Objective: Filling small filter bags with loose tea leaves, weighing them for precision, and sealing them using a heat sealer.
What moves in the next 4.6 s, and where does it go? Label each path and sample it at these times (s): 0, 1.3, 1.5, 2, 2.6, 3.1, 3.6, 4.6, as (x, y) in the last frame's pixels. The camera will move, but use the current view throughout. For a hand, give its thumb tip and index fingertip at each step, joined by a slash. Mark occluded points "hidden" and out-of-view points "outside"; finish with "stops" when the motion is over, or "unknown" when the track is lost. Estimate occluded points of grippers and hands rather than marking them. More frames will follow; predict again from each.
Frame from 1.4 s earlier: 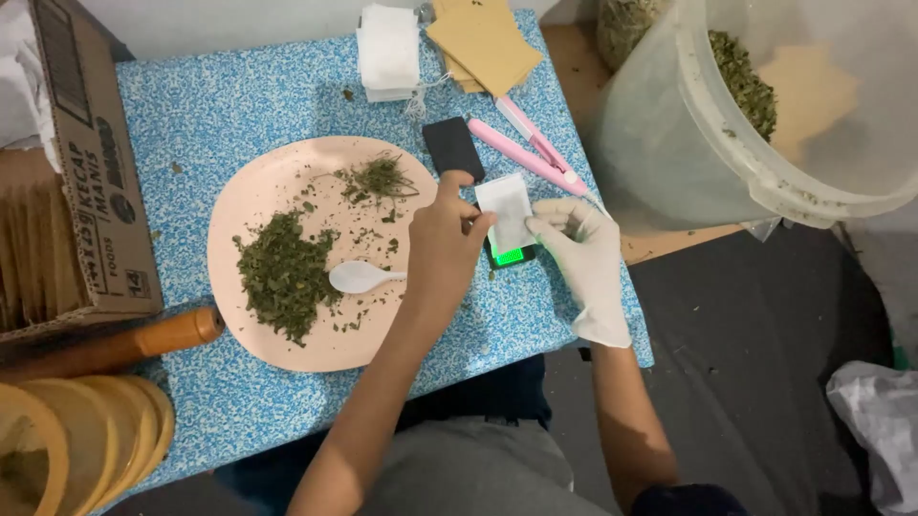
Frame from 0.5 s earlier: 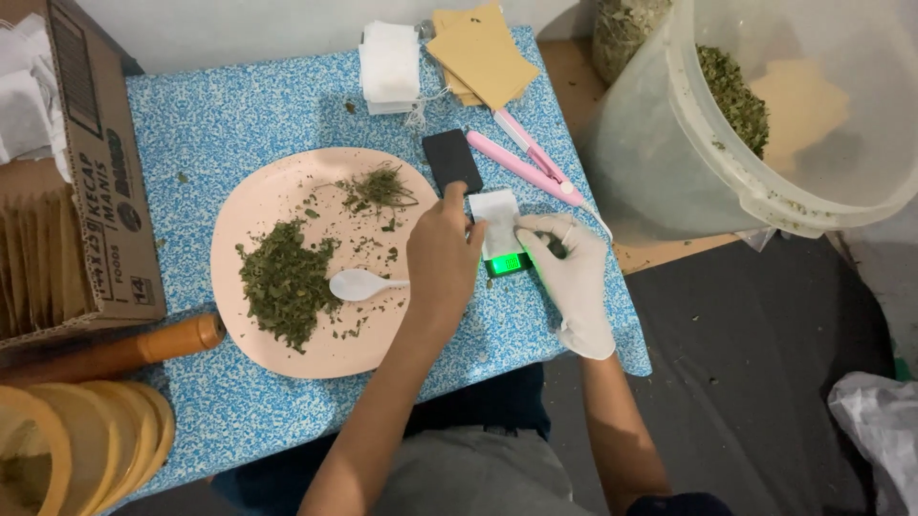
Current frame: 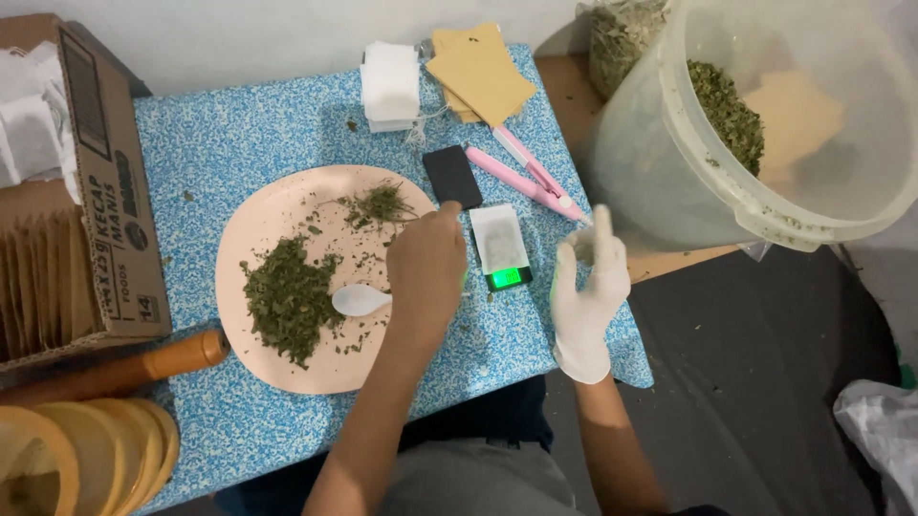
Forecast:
filled white tea bag: (499, 238) (507, 236) (463, 233) outside (16, 94) (6, 96) (18, 89) (7, 88)
left hand: (454, 225)/(455, 211) (504, 225)/(485, 233) (449, 203)/(441, 207) outside outside/(11, 105) (33, 184)/(18, 156) (28, 164)/(5, 130) (4, 170)/(6, 133)
right hand: (569, 241)/(604, 206) (532, 288)/(632, 206) (468, 253)/(483, 159) outside (41, 80)/(44, 83) (48, 99)/(58, 86) (50, 73)/(53, 66) (42, 74)/(48, 70)

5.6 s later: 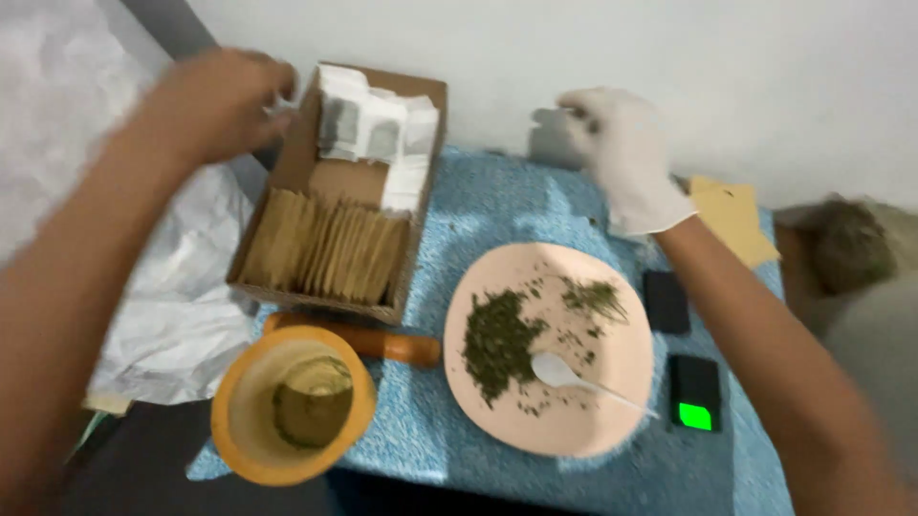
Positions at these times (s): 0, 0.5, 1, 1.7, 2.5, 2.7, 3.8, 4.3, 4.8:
white drawstring filter bag: hidden (634, 200) (700, 199) (587, 255) (603, 275) (592, 271) (583, 285) (577, 286) (571, 292)
left hand: (286, 121)/(278, 100) (633, 115)/(548, 112) (752, 261)/(724, 269) (591, 295)/(593, 284) (574, 313)/(579, 304) (573, 310)/(576, 295) (550, 301)/(548, 278) (563, 302)/(536, 243) (550, 296)/(555, 265)
right hand: (573, 119)/(558, 101) (632, 230)/(653, 240) (721, 209)/(704, 213) (599, 292)/(588, 278) (585, 309)/(582, 299) (585, 308)/(579, 296) (573, 315)/(572, 317) (572, 320)/(570, 318) (554, 329)/(554, 320)

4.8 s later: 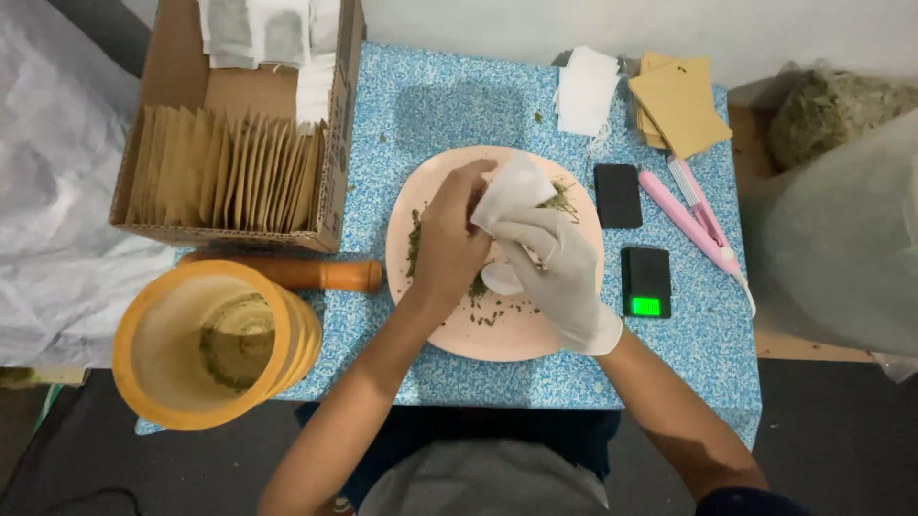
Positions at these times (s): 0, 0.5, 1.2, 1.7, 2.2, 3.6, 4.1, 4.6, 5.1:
white drawstring filter bag: (514, 192) (499, 216) (517, 226) (540, 226) (552, 219) (536, 212) (491, 238) (458, 275) (457, 268)
white plastic spoon: (505, 280) (505, 280) (505, 280) (505, 280) (505, 280) (505, 280) (505, 280) (529, 288) (498, 265)
left hand: (494, 200)/(495, 164) (491, 218)/(488, 170) (503, 229)/(497, 160) (529, 250)/(538, 184) (545, 249)/(549, 187) (535, 226)/(537, 178) (496, 248)/(490, 203) (459, 283)/(455, 248) (461, 278)/(451, 242)
right hand: (499, 233)/(497, 224) (502, 209)/(471, 200) (503, 218)/(493, 187) (510, 234)/(518, 178) (522, 240)/(525, 171) (541, 226)/(542, 180) (577, 271)/(561, 247) (572, 291)/(573, 292) (531, 264)/(530, 263)

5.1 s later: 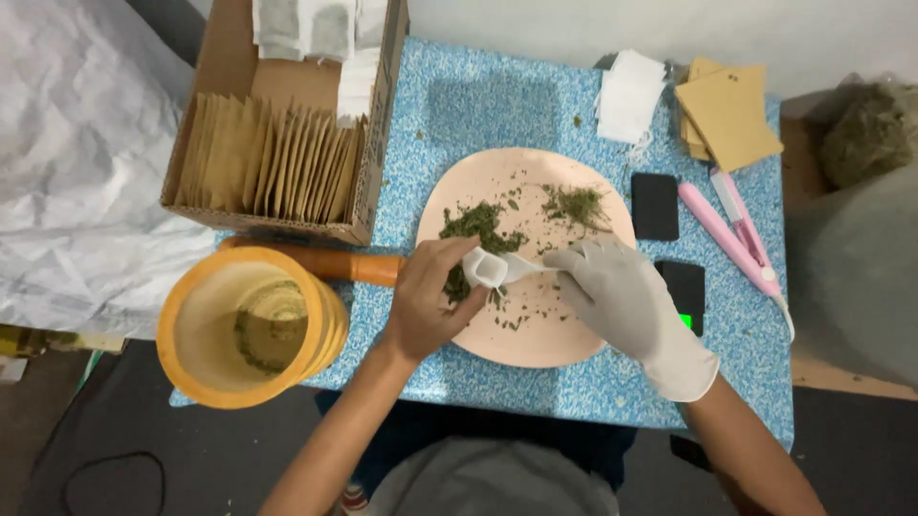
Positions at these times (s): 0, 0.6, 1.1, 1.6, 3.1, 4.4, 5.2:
white plastic spoon: (525, 268) (537, 260) (532, 251) (549, 247) (529, 251) (553, 245) (531, 269)
right hand: (559, 270)/(558, 268) (575, 268)/(568, 257) (568, 252)/(573, 262) (597, 248)/(585, 245) (626, 258)/(624, 314) (602, 249)/(585, 243) (605, 259)/(583, 276)

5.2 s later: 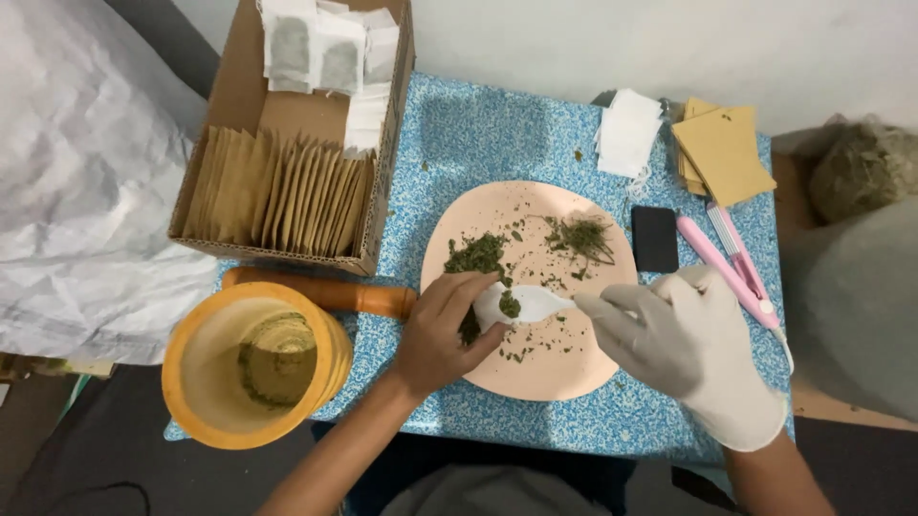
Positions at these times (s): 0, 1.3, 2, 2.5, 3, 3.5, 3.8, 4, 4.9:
white plastic spoon: (538, 302) (549, 302) (530, 302) (546, 290) (542, 293) (539, 296) (538, 296) (535, 295) (562, 307)
right hand: (611, 293)/(589, 309) (591, 293)/(587, 302) (563, 303)/(564, 299) (587, 286)/(586, 288) (602, 282)/(583, 285) (593, 285)/(588, 295) (598, 286)/(597, 301) (607, 284)/(580, 292) (605, 295)/(597, 297)

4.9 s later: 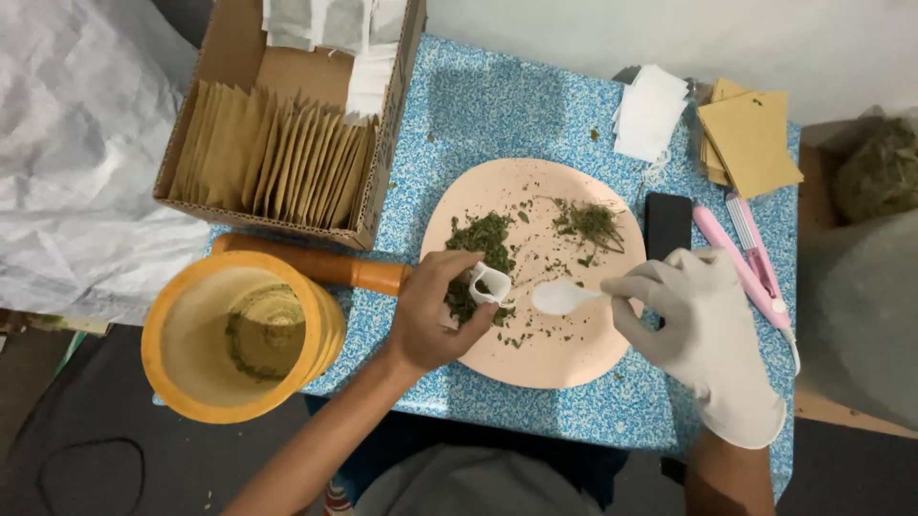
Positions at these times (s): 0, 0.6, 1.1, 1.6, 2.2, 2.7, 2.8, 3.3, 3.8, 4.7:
white plastic spoon: (567, 297) (518, 303) (531, 283) (513, 323) (511, 294) (521, 288) (521, 290) (524, 288) (531, 286) (531, 284)
left hand: (491, 303)/(481, 257) (491, 299)/(475, 257) (492, 304)/(478, 262) (483, 298)/(468, 255) (480, 295)/(461, 254) (494, 301)/(478, 260) stops
right hand: (613, 287)/(605, 288) (550, 298)/(554, 299) (576, 281)/(570, 281) (541, 318)/(542, 314) (546, 297)/(547, 294) (556, 293)/(557, 296) (558, 291)/(556, 295) (563, 291)/(561, 291) (567, 288)/(574, 299) (574, 285)/(579, 294)

